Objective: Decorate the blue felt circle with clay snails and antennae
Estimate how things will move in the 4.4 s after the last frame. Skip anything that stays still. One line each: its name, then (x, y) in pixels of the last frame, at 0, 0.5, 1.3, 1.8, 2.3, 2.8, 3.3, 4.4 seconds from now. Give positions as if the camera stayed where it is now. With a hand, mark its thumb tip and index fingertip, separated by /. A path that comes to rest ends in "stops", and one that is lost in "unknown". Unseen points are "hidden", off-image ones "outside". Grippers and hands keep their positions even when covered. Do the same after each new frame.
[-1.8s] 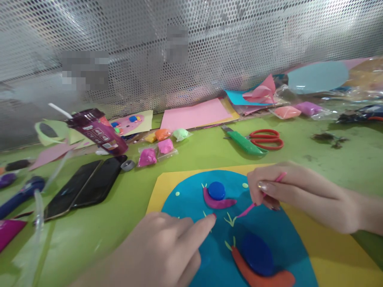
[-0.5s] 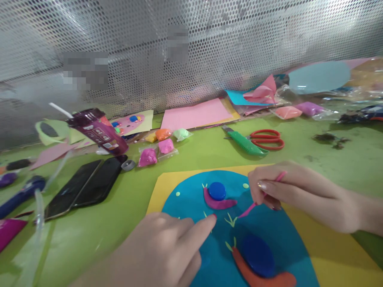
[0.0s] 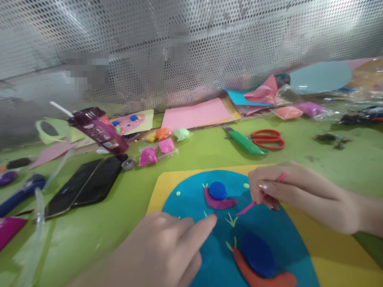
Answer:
right hand: (261, 180)/(265, 210) (259, 183)/(266, 213) (262, 183)/(270, 212) (262, 183)/(269, 211) (262, 183)/(270, 212) (264, 185)/(270, 213) (263, 186)/(269, 213) (265, 189)/(270, 215)

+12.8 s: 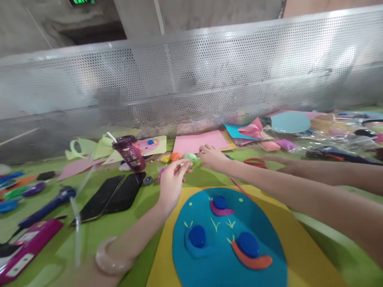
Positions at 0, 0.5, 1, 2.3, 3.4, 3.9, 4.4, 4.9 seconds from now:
bag of light green clay: (190, 157) (238, 134) hidden hidden hidden hidden hidden hidden
left hand: (189, 163)/(189, 161) (192, 166)/(192, 163) (201, 171)/(196, 176) (208, 181)/(208, 187) (206, 178)/(205, 184) (200, 174)/(201, 176) (208, 181)/(205, 189) (206, 180)/(207, 186)
right hand: (202, 164)/(199, 159) (252, 129)/(251, 137) (259, 156)/(264, 161) (215, 185)/(211, 186) (213, 183)/(212, 184) (212, 181)/(210, 183) (211, 185)/(210, 185) (210, 186)/(209, 188)

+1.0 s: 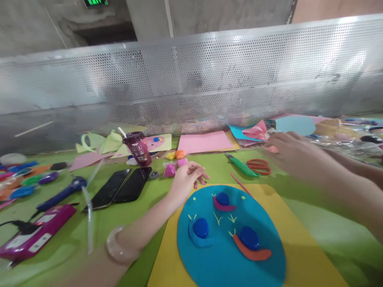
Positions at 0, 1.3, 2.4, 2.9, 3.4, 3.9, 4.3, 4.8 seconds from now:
left hand: (206, 166)/(200, 171) (212, 175)/(211, 181) (210, 173)/(209, 179) (204, 170)/(205, 172) (212, 176)/(208, 184) (209, 175)/(210, 181) (213, 179)/(215, 184) (211, 177)/(215, 181)
right hand: (262, 154)/(266, 160) (218, 179)/(215, 180) (217, 177)/(215, 178) (216, 176)/(213, 178) (215, 179)/(214, 180) (214, 181)/(212, 182) (216, 178)/(211, 182) (216, 177)/(211, 180)

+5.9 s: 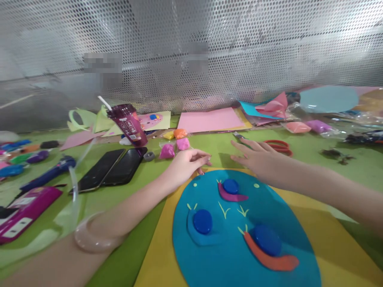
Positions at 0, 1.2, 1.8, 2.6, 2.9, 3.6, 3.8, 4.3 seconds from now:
left hand: (210, 158)/(212, 158) (210, 161)/(214, 164) stops
right hand: (251, 166)/(231, 157) (256, 167)/(231, 158) (260, 161)/(236, 160) (261, 163)/(238, 160) (257, 165)/(234, 158) (240, 162)/(240, 165) (236, 161)/(236, 166) (233, 156)/(232, 159)

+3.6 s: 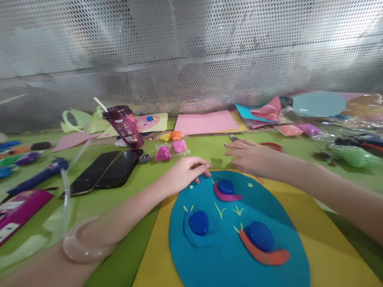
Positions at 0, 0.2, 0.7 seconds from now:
right hand: (235, 164)/(236, 166) (232, 163)/(232, 167) (228, 158)/(228, 161)

